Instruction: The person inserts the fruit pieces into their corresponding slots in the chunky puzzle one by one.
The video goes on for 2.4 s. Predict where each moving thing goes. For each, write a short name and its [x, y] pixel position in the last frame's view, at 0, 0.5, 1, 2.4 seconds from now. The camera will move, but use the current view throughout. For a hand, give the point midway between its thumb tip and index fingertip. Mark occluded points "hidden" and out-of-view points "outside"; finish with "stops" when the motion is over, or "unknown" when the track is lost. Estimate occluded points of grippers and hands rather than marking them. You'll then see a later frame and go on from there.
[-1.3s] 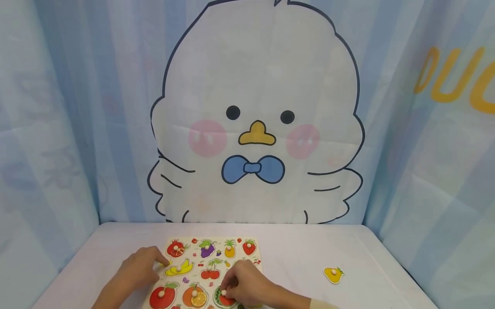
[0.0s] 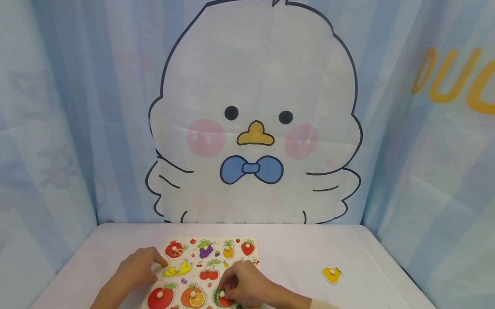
right hand: [225, 292] [242, 284] [266, 278] [322, 270]

